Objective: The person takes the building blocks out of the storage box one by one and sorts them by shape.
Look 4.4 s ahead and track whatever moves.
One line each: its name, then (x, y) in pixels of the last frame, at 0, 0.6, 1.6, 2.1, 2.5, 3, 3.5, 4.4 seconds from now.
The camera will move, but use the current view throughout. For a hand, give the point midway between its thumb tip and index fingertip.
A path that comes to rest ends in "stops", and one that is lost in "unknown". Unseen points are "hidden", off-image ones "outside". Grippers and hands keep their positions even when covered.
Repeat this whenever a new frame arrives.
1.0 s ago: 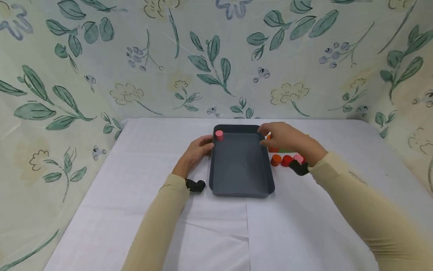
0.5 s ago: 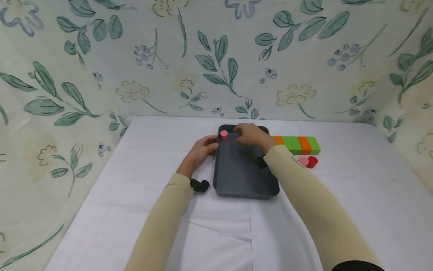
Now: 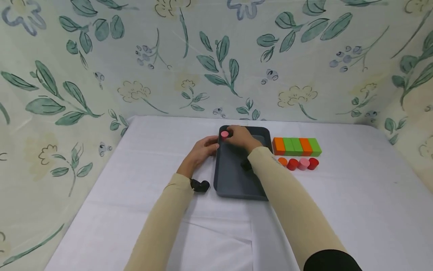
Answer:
pink cylinder block: (225, 135) (226, 134) (282, 146) (311, 150) (332, 162) (331, 164) (326, 162) hidden
right hand: (229, 135) (226, 135) (282, 148) (312, 153) (332, 162) (333, 163) (329, 162) unknown

